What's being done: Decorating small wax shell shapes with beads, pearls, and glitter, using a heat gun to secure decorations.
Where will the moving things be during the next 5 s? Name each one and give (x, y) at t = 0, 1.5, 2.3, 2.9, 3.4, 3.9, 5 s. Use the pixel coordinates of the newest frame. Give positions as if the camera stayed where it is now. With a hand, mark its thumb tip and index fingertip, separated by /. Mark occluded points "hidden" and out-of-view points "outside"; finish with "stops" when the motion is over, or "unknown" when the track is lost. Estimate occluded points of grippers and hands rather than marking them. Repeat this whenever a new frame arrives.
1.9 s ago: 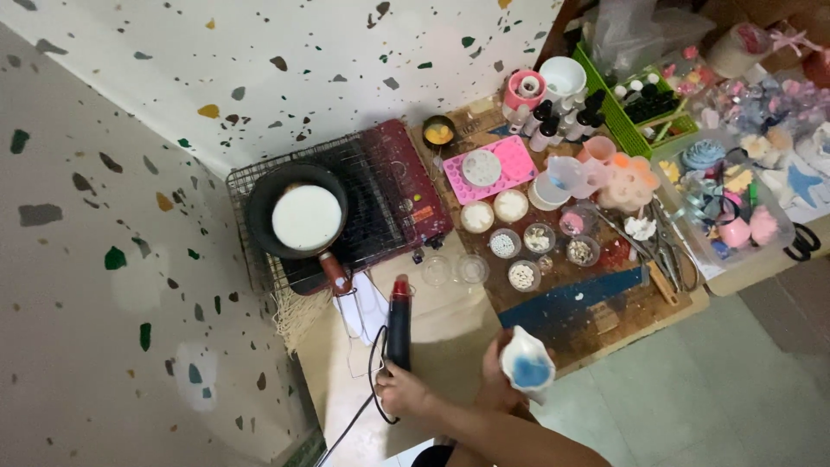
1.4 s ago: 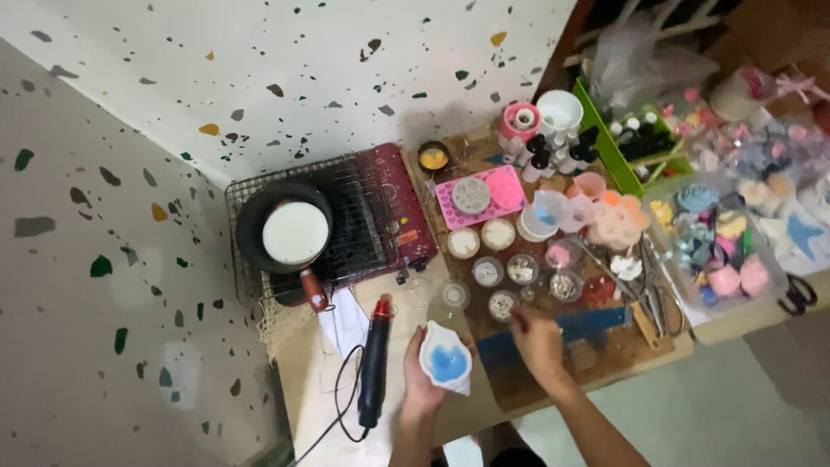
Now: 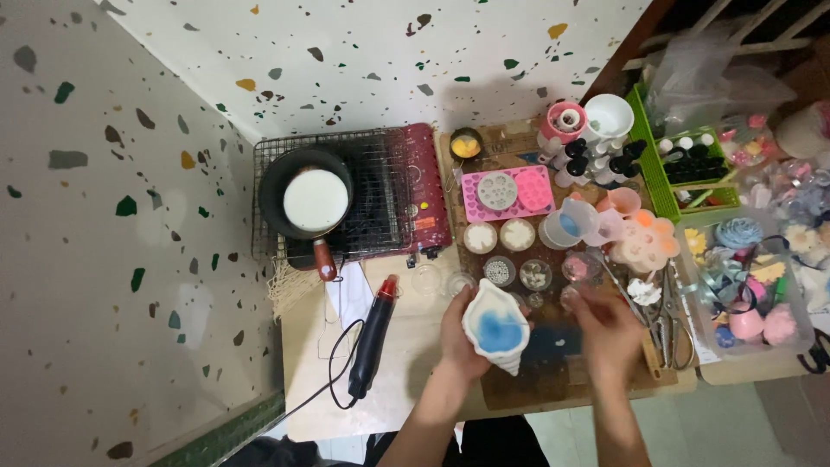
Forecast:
white conch-shaped dish with blue wax: (497, 327) (464, 324) (466, 328) (492, 336) (509, 351) stops
small oblong white shell decoration: hidden hidden hidden (518, 372) (504, 409) stops
left hand: (466, 287)/(500, 288) (429, 293)/(466, 287) (430, 298)/(466, 292) (455, 299)/(497, 297) (471, 310)/(498, 317) (473, 311)/(501, 317) (472, 310)/(505, 315)
right hand: (574, 301)/(581, 297) (565, 301)/(567, 293) (503, 319)/(508, 318) (539, 365)/(542, 351) (530, 389)/(529, 372) (530, 389)/(531, 370) (538, 408)/(520, 385)

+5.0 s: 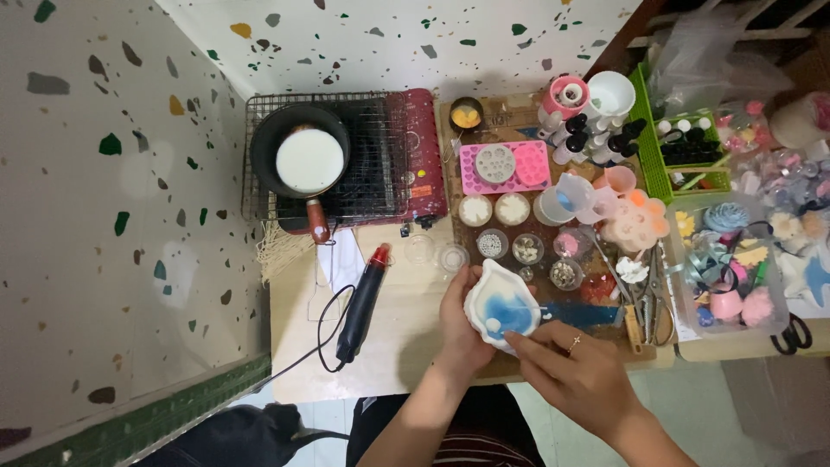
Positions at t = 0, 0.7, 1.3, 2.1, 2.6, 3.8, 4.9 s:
white conch-shaped dish with blue wax: (503, 307) (474, 301) (460, 299) (501, 295) (505, 299) (463, 298) (457, 286)
small oblong white shell decoration: (507, 335) (504, 310) stops
left hand: (463, 266)/(496, 271) (441, 262)/(474, 260) (429, 260)/(470, 264) (463, 258)/(489, 264) (465, 261)/(493, 266) (431, 259)/(475, 262) (424, 250)/(455, 247)
right hand: (524, 358)/(509, 335) (632, 284)/(637, 276) (558, 277)/(566, 267) (537, 324)/(538, 313) (522, 319)/(521, 307) (559, 280)/(563, 274) (481, 250)/(482, 244)

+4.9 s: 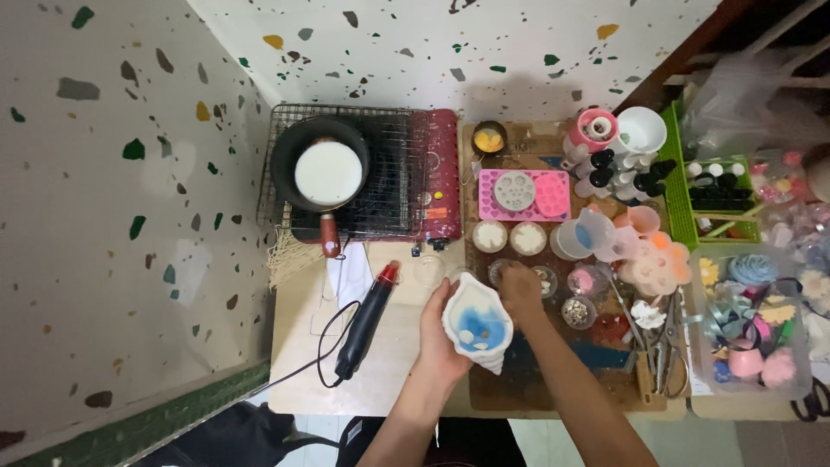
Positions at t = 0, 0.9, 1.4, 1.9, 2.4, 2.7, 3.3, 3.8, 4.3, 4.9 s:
white conch-shaped dish with blue wax: (477, 323) (491, 321) (506, 312) (508, 327) (516, 333) (520, 335) (462, 314) (471, 321) (492, 325) (515, 337)
left hand: (447, 283)/(478, 282) (453, 283)/(490, 281) (469, 288)/(498, 289) (470, 290)/(510, 290) (478, 292)/(519, 295) (478, 294)/(507, 297) (427, 281)/(470, 278) (434, 284)/(470, 279) (454, 289)/(491, 284) (473, 301)/(507, 301)
right hand: (501, 280)/(503, 274) (572, 284)/(595, 275) (496, 341)/(518, 319) (549, 358)/(587, 337) (558, 361)/(597, 336) (546, 349)/(580, 314) (532, 293)/(532, 285) (508, 268)/(507, 262) (532, 356)/(537, 343) (525, 381)/(515, 356)

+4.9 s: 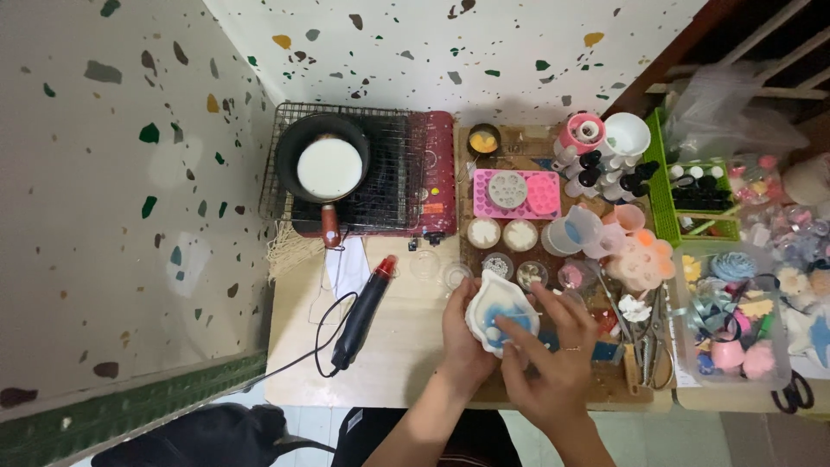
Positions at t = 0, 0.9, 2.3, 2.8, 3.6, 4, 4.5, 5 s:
white conch-shaped dish with blue wax: (502, 314) (469, 314) (521, 330) (523, 334) (515, 325) stops
left hand: (463, 282)/(494, 281) (438, 277)/(481, 280) (494, 282)/(525, 286) (495, 284)/(520, 288) (487, 280)/(512, 283) (490, 280)/(513, 284) stops
right hand: (510, 344)/(501, 319) (581, 274)/(588, 268) (536, 299)/(537, 305) (517, 310)/(523, 306) (540, 319)/(534, 305) (541, 313)/(533, 296) (529, 297)/(532, 283) (521, 307)/(516, 290)

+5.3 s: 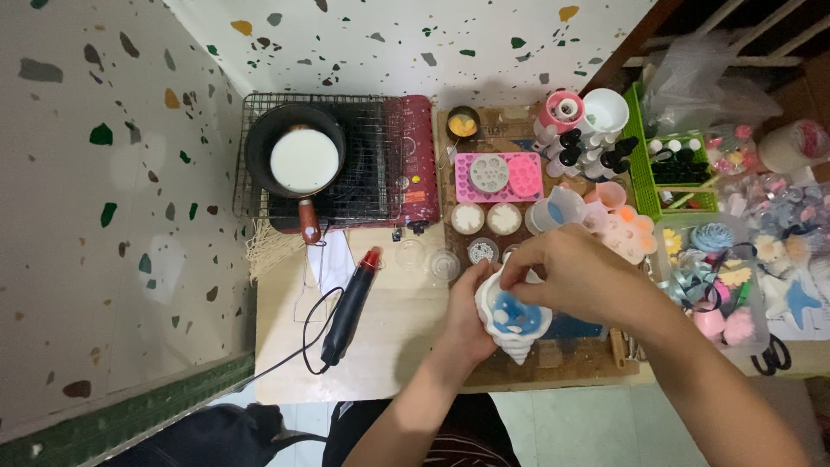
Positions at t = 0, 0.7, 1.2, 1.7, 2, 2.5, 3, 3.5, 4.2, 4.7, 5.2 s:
white conch-shaped dish with blue wax: (514, 311) (506, 306) (479, 303) (467, 299) (475, 298) (482, 299) (514, 318) (522, 326) stops
left hand: (483, 263)/(505, 269) (476, 259)/(511, 263) (452, 257)/(490, 264) (437, 257)/(476, 260) (444, 255)/(482, 258) (453, 255)/(491, 260) (484, 271)/(510, 276) (494, 274)/(525, 281) (494, 272)/(521, 281) stops
right hand: (513, 295)/(503, 279) (581, 257)/(577, 256) (564, 275)/(570, 269) (561, 271)/(575, 263) (561, 266)/(568, 258) (577, 270)/(578, 273) (570, 311)/(565, 311) (542, 328)/(539, 314) (542, 319)/(545, 276) (544, 332)/(555, 289) (538, 332)/(547, 284)

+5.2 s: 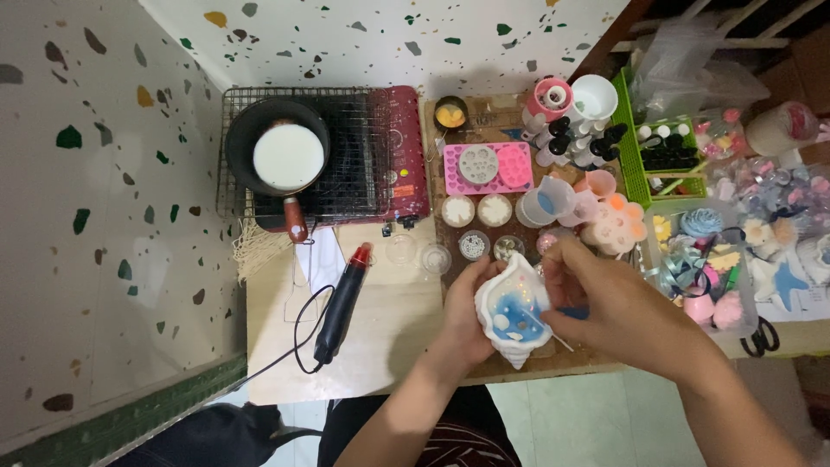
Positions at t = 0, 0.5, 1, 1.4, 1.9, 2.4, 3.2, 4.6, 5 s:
white conch-shaped dish with blue wax: (515, 310) (496, 300) (473, 297) (390, 290) (320, 373) (332, 393) (454, 284) (459, 308) (460, 310)
black heat gun with red nozzle: (342, 305) (342, 305) (342, 305) (342, 305) (343, 294) (419, 366) (513, 405) (484, 404) (483, 406)
left hand: (484, 259)/(513, 266) (470, 254)/(505, 257) (440, 253)/(471, 254) (354, 254)/(381, 249) (275, 325)/(318, 324) (281, 346)/(328, 341) (448, 247)/(472, 261) (458, 270)/(472, 285) (463, 276)/(480, 293)
right hand: (535, 318)/(543, 269) (554, 313)/(551, 289) (504, 291)/(497, 267) (407, 331)/(408, 316) (353, 350)/(351, 322) (383, 374)/(373, 332) outside/(514, 453) (500, 460)/(490, 436) (497, 465)/(491, 438)

